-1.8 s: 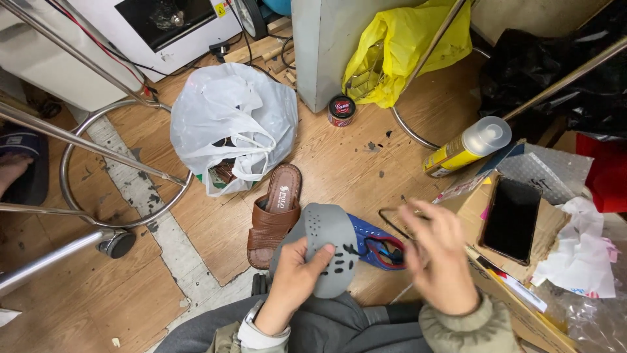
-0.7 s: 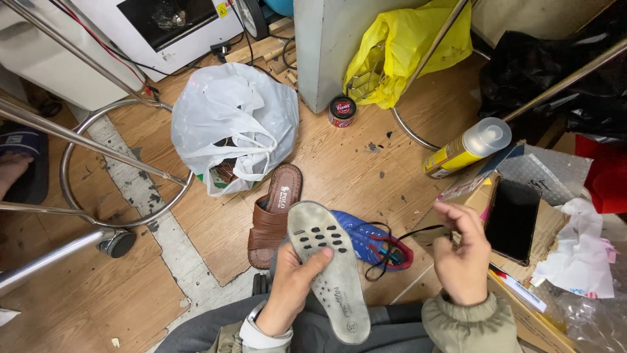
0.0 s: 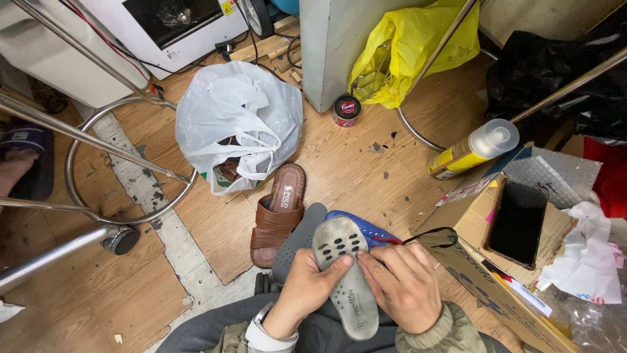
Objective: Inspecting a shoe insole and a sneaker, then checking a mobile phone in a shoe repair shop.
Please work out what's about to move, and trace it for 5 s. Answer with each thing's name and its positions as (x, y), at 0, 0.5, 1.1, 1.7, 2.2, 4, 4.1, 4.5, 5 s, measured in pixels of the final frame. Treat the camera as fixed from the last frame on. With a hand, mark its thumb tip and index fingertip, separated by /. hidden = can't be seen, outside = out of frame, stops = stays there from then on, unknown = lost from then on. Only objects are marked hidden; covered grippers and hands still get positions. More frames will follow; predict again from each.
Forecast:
worn grey insole with black stitches: (347, 277) (349, 276) (346, 275) (343, 269) (341, 264) (327, 256) (324, 254) (337, 262) (324, 257)
black shoelace: (423, 234) (421, 235) (416, 235) (401, 252) (401, 253) (399, 291) (403, 304) (373, 242) (399, 283)
left hand: (351, 259)/(344, 274) (359, 266)/(348, 281) (352, 260)/(332, 280) (345, 254)/(318, 276) (341, 250)/(324, 272) (324, 241)/(314, 262) (320, 238)/(313, 258) (336, 248)/(319, 271) (319, 239)/(315, 256)
right hand: (360, 260)/(361, 257) (366, 265)/(375, 265) (367, 265)/(368, 264) (380, 261)/(378, 262) (384, 264)/(383, 259) (450, 341)/(442, 335) outside/(464, 346) (376, 265)/(379, 246) (499, 303)/(499, 301)

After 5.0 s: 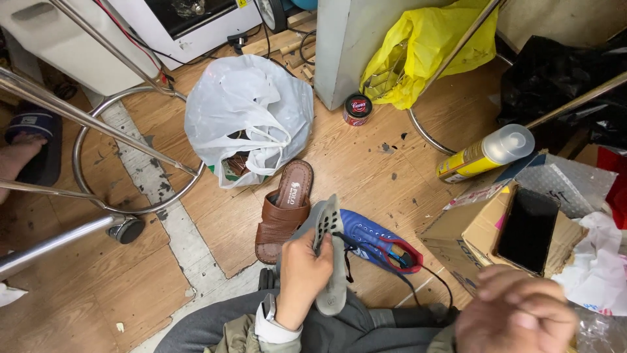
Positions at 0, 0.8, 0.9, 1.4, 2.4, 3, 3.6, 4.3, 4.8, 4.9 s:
worn grey insole with black stitches: (332, 255) (334, 253) (336, 253) (350, 284) (343, 295) (347, 298) (341, 291) stops
black shoelace: (409, 284) (420, 270) (440, 262) (377, 219) (380, 219) (382, 219) (380, 217) (379, 217) (403, 262) (407, 261)
left hand: (328, 236)/(323, 253) (332, 237)/(322, 257) (336, 238)/(325, 258) (363, 272)/(369, 266) (366, 289)/(357, 279) (375, 292)/(378, 283) (364, 280)/(366, 261) (363, 289)/(369, 270) (365, 280)/(367, 275) (364, 281)/(366, 276)
right hand: (514, 310)/(513, 307) (465, 276)/(461, 275) (469, 249)/(469, 245) (381, 269)/(374, 264) (372, 293)/(370, 290) (381, 292)/(390, 296) (374, 278)/(382, 281) (381, 286)/(383, 286) (428, 242)/(415, 245) (426, 228)/(421, 233)

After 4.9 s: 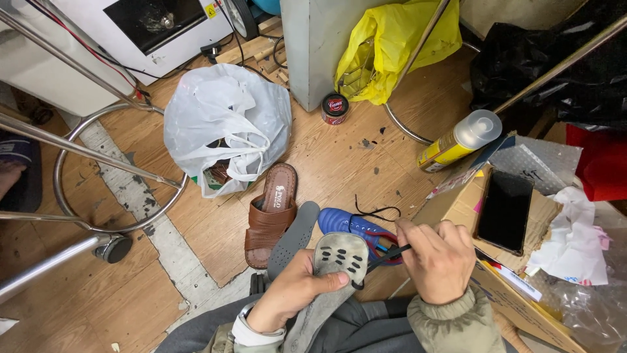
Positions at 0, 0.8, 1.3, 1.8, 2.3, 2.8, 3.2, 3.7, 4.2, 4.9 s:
worn grey insole with black stitches: (331, 288) (309, 298) (263, 285) (198, 262) (239, 249) (228, 242) (218, 253) (242, 235) (227, 238) (222, 241)
black shoelace: (390, 254) (427, 251) (438, 254) (422, 243) (328, 289) (325, 255) (323, 255) (327, 255) (324, 254) (322, 255)
left hand: (350, 277)/(353, 272) (331, 280)/(330, 276) (282, 270)/(291, 257) (218, 243)/(220, 222) (241, 231)/(236, 215) (229, 228)/(223, 215) (229, 239)/(214, 230) (251, 218)/(247, 216) (236, 221)/(227, 218) (231, 227)/(221, 225)
right hand: (405, 220)/(401, 225) (507, 191)/(520, 195) (579, 210)/(603, 216) (622, 213)/(626, 229) (540, 219)/(529, 203) (523, 219)/(507, 206) (528, 214)/(540, 198) (511, 219)/(535, 193) (531, 206)/(538, 195) (502, 214)/(532, 195)

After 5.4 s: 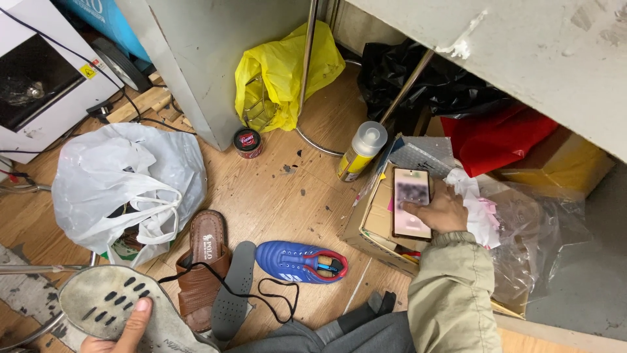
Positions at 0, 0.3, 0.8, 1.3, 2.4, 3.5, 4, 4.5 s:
right hand: (403, 204)/(434, 184) (422, 188)/(443, 180) (437, 189)/(440, 183) (414, 225)/(434, 177) (428, 213)/(437, 176) (431, 204)/(445, 178) (426, 204)/(442, 177) (422, 203)/(435, 177)

